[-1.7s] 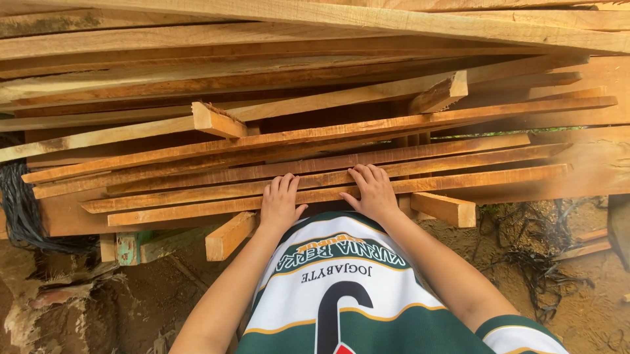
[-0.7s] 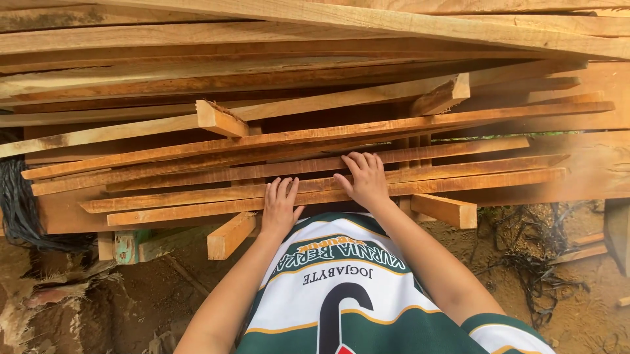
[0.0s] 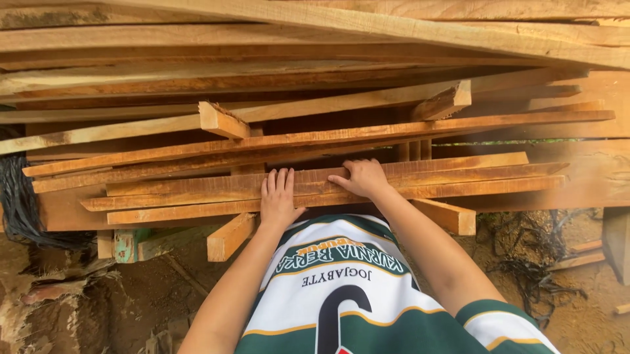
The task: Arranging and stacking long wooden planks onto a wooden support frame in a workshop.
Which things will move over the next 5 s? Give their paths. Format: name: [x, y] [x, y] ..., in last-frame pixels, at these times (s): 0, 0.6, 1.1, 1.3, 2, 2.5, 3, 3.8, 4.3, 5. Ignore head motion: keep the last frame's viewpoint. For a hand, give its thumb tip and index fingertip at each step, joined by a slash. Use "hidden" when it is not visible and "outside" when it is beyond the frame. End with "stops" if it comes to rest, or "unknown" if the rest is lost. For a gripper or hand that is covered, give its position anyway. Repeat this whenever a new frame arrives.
short reddish-brown plank: [318, 177] [324, 163] stops
long orange plank: [319, 137] [323, 136] [312, 134] [304, 136] [326, 138] [321, 141] [313, 143] [311, 142] [313, 141] [313, 191]
long brown plank with dark speckles: [315, 151] [318, 151] [307, 147] [301, 148] [321, 148] [319, 151] [311, 150] [311, 149] [313, 148] [313, 182]
short light-orange plank: hidden hidden [314, 155] [321, 156] [331, 160] [332, 162] [325, 162] stops
left hand: [301, 210]/[291, 170] [309, 209]/[290, 171] [335, 176]/[318, 153] [341, 157]/[320, 156] [342, 199]/[334, 169] [333, 189]/[311, 159] [321, 185]/[309, 161] [317, 170]/[300, 159] [318, 173]/[314, 162] [307, 203]/[304, 178]
right hand: [330, 176]/[346, 167] [337, 153]/[341, 135] [342, 149]/[346, 134] [340, 149]/[346, 134] [339, 150]/[345, 138] [339, 150]/[342, 139] [327, 152]/[329, 141] [337, 164]/[345, 153] [334, 150]/[337, 130] [337, 198]/[334, 178]

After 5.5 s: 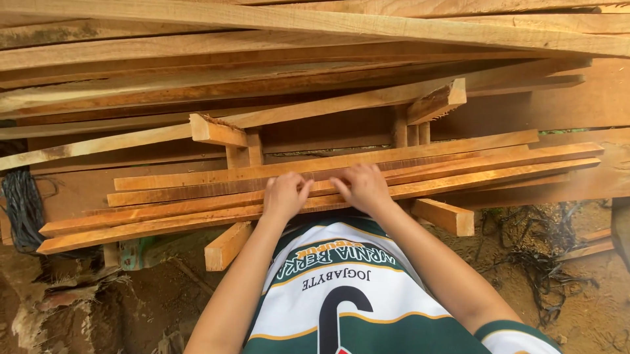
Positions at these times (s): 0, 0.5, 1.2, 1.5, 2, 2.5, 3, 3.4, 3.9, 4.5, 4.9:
long brown plank with dark speckles: [320, 188] [322, 184] [322, 184] [322, 184] [322, 184] [322, 184] [317, 184] [317, 187] [317, 175] stops
left hand: [310, 184]/[303, 187] [308, 169]/[294, 159] [312, 174]/[293, 154] [313, 174]/[293, 145] [312, 173]/[296, 160] [309, 174]/[296, 162] [302, 201]/[302, 182] [300, 200]/[301, 189] [303, 205]/[299, 189] [301, 209]/[302, 191] [300, 210]/[302, 193]
right hand: [331, 182]/[342, 181] [324, 164]/[342, 149] [325, 160]/[338, 150] [328, 164]/[335, 151] [322, 164]/[340, 156] [324, 163]/[331, 150] [337, 193]/[339, 174] [340, 193]/[340, 184] [338, 199]/[339, 183] [344, 202]/[341, 188] [348, 203]/[343, 188]

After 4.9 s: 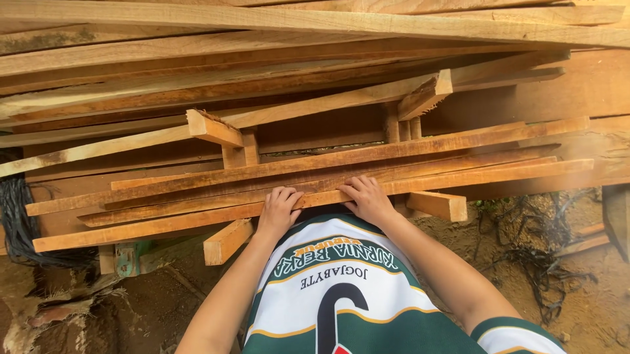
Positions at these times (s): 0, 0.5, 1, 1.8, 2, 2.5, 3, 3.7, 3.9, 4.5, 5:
long brown plank with dark speckles: [310, 162] [310, 162] [310, 162] [310, 162] [310, 162] [310, 162] [309, 162] [309, 184] [312, 185] [317, 185] [311, 181]
left hand: [299, 213]/[301, 195] [304, 209]/[303, 195] [303, 207]/[300, 190] [304, 211]/[297, 198] [303, 207]/[300, 191] [300, 208]/[301, 192] [301, 209]/[302, 194] [307, 207]/[296, 179] [308, 209]/[297, 180] [308, 199]/[295, 184] [308, 200]/[298, 180]
right hand: [346, 204]/[341, 188] [344, 202]/[345, 189] [340, 203]/[342, 186] [341, 203]/[343, 189] [333, 201]/[335, 183] [338, 202]/[337, 187] [321, 171]/[322, 153] [328, 188]/[330, 177] [329, 190]/[330, 177] [329, 194]/[331, 179] [321, 190]/[321, 175]

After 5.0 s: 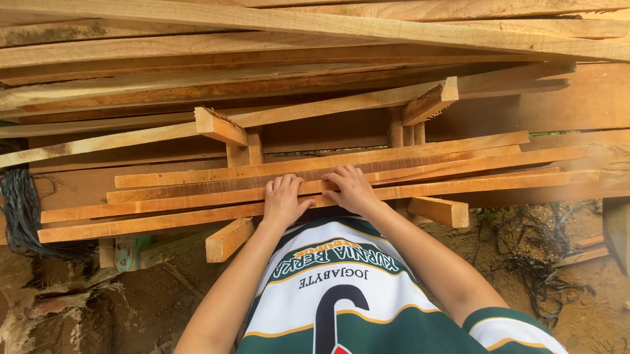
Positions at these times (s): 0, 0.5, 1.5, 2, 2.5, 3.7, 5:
left hand: [311, 203]/[301, 182] [315, 209]/[304, 184] [314, 210]/[303, 186] [314, 206]/[305, 179] [309, 215]/[303, 183] [308, 209]/[303, 176] [308, 208]/[305, 176]
right hand: [324, 193]/[325, 178] [323, 193]/[326, 183] [325, 198]/[333, 184] [319, 199]/[324, 176] [317, 201]/[323, 182] [333, 187]/[343, 163] [328, 158]/[343, 151]

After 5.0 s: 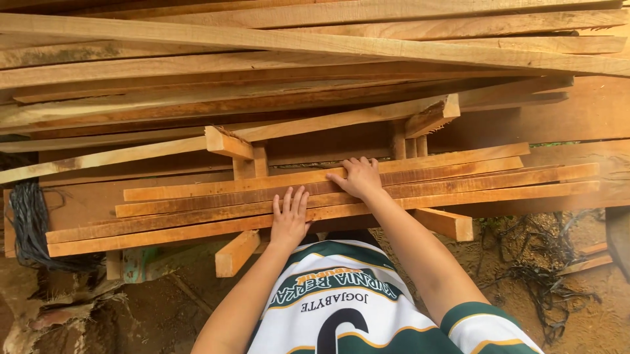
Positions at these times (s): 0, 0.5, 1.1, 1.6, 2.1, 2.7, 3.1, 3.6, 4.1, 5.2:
pale plank with a dark knot: [297, 126] [297, 126] [295, 135] [289, 126] [313, 81] [314, 183] [307, 183] [306, 188] [309, 188] [319, 187]
left hand: [309, 224]/[306, 193] [308, 222]/[305, 194] [321, 220]/[306, 205] [291, 153]/[271, 130] [286, 97]/[268, 67] [306, 199]/[294, 180] [307, 194]/[300, 178] [307, 197]/[300, 181] [306, 200]/[300, 183] [304, 202]/[296, 180]
right hand: [328, 176]/[343, 167] [326, 171]/[343, 167] [315, 154]/[316, 130] [313, 136]/[317, 121] [349, 101]/[354, 75] [351, 194]/[351, 172] [344, 185]/[347, 173] [342, 186]/[346, 176] [331, 192]/[343, 177] [337, 194]/[343, 177]

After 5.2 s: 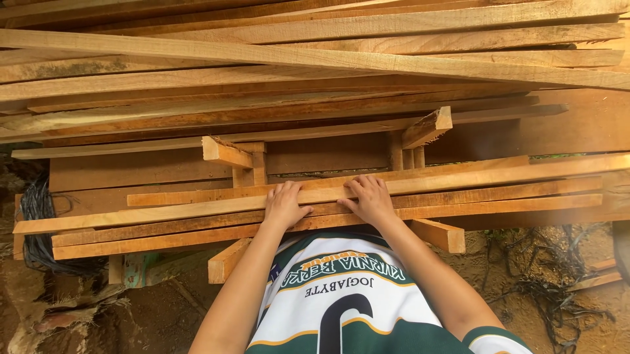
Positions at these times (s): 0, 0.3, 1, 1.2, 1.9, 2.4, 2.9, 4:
long pale yellow plank: [328, 59] [328, 59] [328, 59] [328, 59] [328, 59] [328, 59] [320, 64] [314, 183]
left hand: [308, 209]/[300, 187] [314, 218]/[302, 192] [327, 232]/[319, 189] [326, 232]/[319, 189] [330, 231]/[318, 191] [319, 115]/[316, 109] [282, 88]/[282, 66] [304, 194]/[305, 179]
right hand: [341, 201]/[347, 185] [341, 198]/[347, 187] [318, 187]/[345, 185] [318, 186]/[346, 184] [317, 182]/[343, 183] [332, 91]/[340, 74] [349, 88]/[352, 63] [341, 190]/[342, 175]

